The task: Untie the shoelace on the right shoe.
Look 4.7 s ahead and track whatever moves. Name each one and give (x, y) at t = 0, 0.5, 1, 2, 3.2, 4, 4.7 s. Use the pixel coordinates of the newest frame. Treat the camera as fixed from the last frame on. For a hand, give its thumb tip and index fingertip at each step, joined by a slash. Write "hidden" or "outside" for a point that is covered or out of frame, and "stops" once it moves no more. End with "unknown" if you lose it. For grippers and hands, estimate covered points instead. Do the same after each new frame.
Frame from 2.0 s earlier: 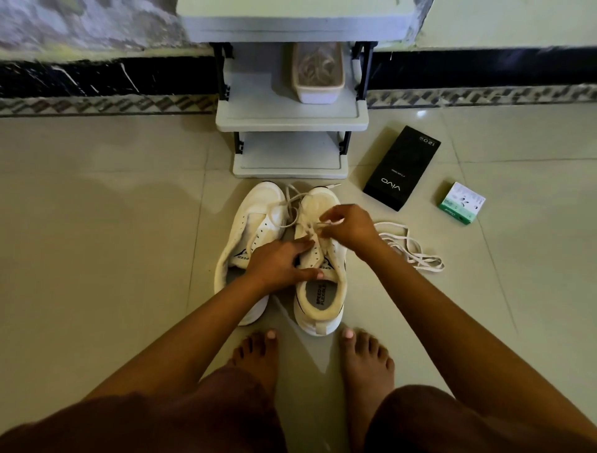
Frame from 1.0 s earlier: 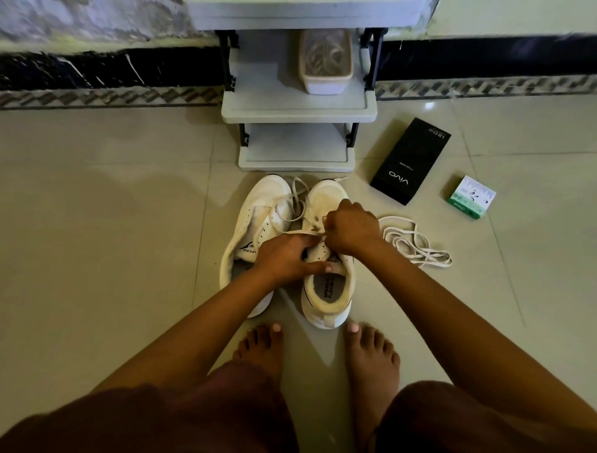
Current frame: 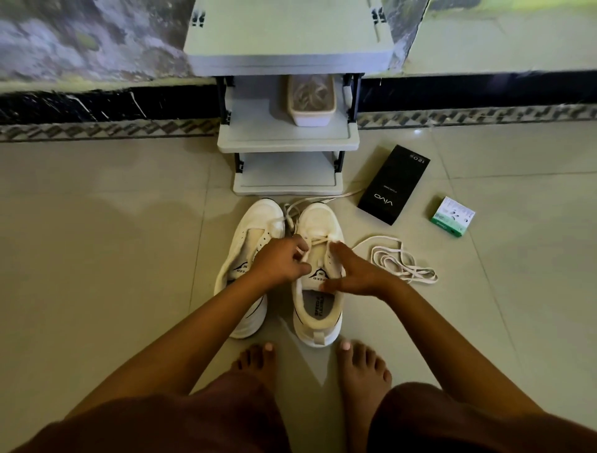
white shoelace: (300, 234) (309, 232) (312, 230) (320, 244) (343, 229) (323, 236) (321, 222)
left hand: (309, 268)/(306, 250) (318, 260)/(319, 244) (309, 240)/(311, 234) (321, 253)/(325, 242) (345, 230)/(348, 223) (324, 250)/(325, 227) (324, 230)/(328, 219)

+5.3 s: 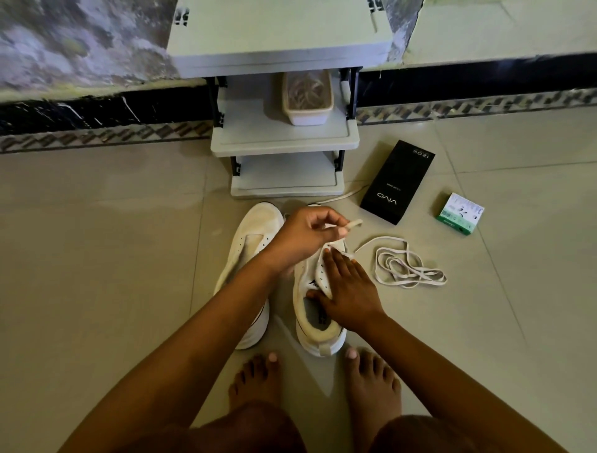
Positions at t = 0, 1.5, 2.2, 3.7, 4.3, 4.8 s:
white shoelace: (347, 226) (359, 241) (343, 232) stops
left hand: (346, 233)/(352, 228) (351, 237)/(355, 236) (316, 253)/(312, 237) (306, 241)/(306, 237) (303, 236)/(304, 233) (309, 236)/(310, 232)

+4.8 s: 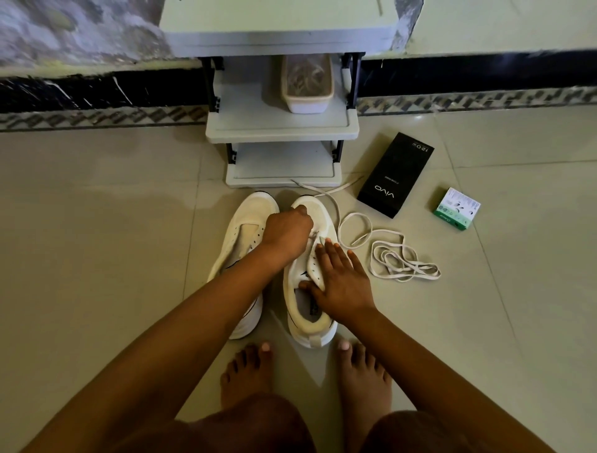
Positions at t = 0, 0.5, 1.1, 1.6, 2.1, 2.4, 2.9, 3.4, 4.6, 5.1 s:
left hand: (305, 228)/(306, 224) (307, 243)/(311, 229) (342, 232)/(343, 223) (307, 233)/(307, 231) (304, 250)/(306, 235) (306, 236)/(309, 235) (302, 236)/(302, 230) (319, 233)/(321, 219) (303, 231)/(304, 225) (333, 208)/(336, 211)

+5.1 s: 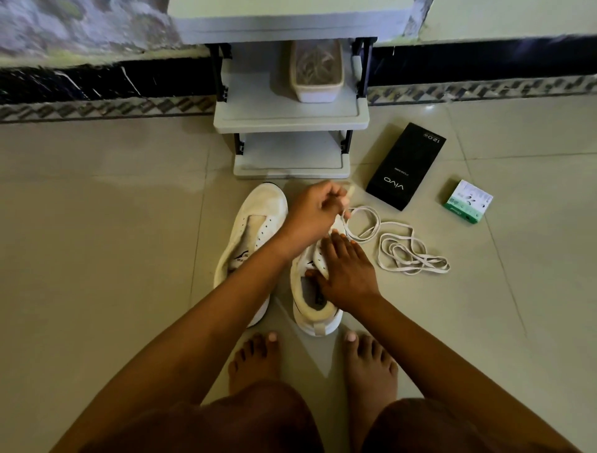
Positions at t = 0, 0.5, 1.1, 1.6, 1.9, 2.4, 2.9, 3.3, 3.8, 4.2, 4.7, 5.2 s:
white shoelace: (352, 213) (353, 219) (346, 181) (347, 225) (345, 218) (348, 218) (349, 225) (349, 195) (349, 226) (353, 216) (341, 218) (330, 222)
left hand: (341, 199)/(345, 202) (311, 267)/(310, 225) (322, 272)/(309, 231) stops
right hand: (308, 266)/(324, 231) (340, 238)/(342, 230) (360, 169)/(356, 171) (335, 232)/(342, 238) (339, 217)/(342, 218) (351, 195)/(343, 200) (343, 224)/(349, 230) (337, 186)/(331, 191) (334, 232)/(341, 236) (344, 209)/(344, 217) (342, 211)/(345, 213) (320, 234)/(335, 235)

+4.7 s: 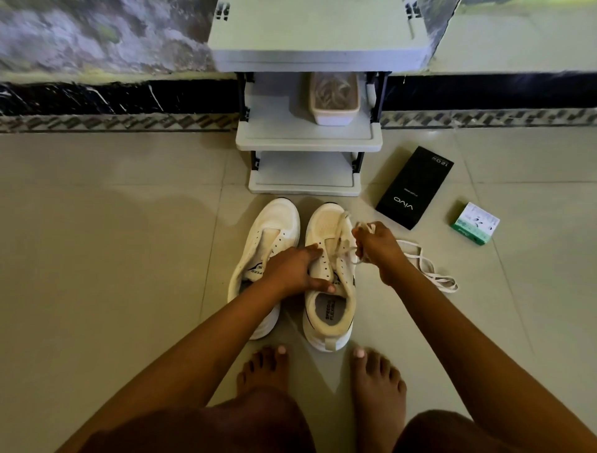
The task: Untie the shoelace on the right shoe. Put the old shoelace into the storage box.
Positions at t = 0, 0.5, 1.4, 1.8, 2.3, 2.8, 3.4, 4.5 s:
white shoelace: (353, 235) (341, 239) (370, 207) (358, 240) (368, 205) (390, 193) (414, 256) (427, 271)
left hand: (335, 287)/(321, 246) (336, 287)/(322, 245) (335, 286)/(322, 245) (335, 287)/(322, 245) (334, 287)/(321, 246) (333, 286)/(320, 244) (335, 287)/(320, 245) (316, 119)/(325, 98)
right hand: (354, 228)/(357, 230) (332, 250)/(346, 251) (367, 195)/(359, 199) (346, 245)/(351, 249) (371, 203)/(370, 207) (391, 175)/(388, 184) (418, 264)/(426, 254) (344, 178)/(359, 134)

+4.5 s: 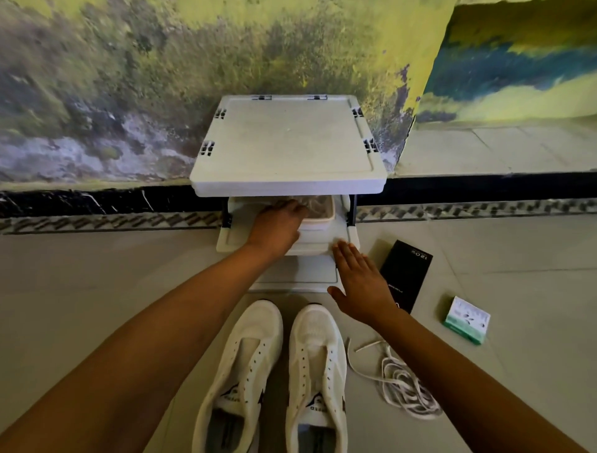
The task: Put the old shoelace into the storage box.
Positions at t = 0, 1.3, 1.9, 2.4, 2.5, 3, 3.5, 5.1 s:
white plastic storage box: (313, 213) (369, 298) (312, 315) (349, 315) (375, 317) (435, 377) (395, 372) (329, 370)
clear lid with beige rim: (315, 205) (351, 254) (286, 303) (273, 290) (289, 287) (366, 373) (362, 412) (362, 412)
bunch of cream shoelaces: (314, 207) hidden (297, 333) (351, 326) (378, 327) (437, 381) (407, 387) (153, 405)
left hand: (294, 226)/(302, 207) (394, 351)/(374, 275) (306, 285)/(314, 217) (281, 241)/(281, 226) (294, 245)/(299, 246) (377, 349)/(380, 342) (396, 376)/(397, 339) (166, 370)/(167, 348)
right hand: (325, 281)/(336, 239) (383, 255)/(324, 266) (320, 285)/(294, 281) (394, 306)/(343, 288) (419, 309)/(364, 293) (464, 368)/(430, 357) (429, 362)/(391, 353) (352, 349)/(325, 351)

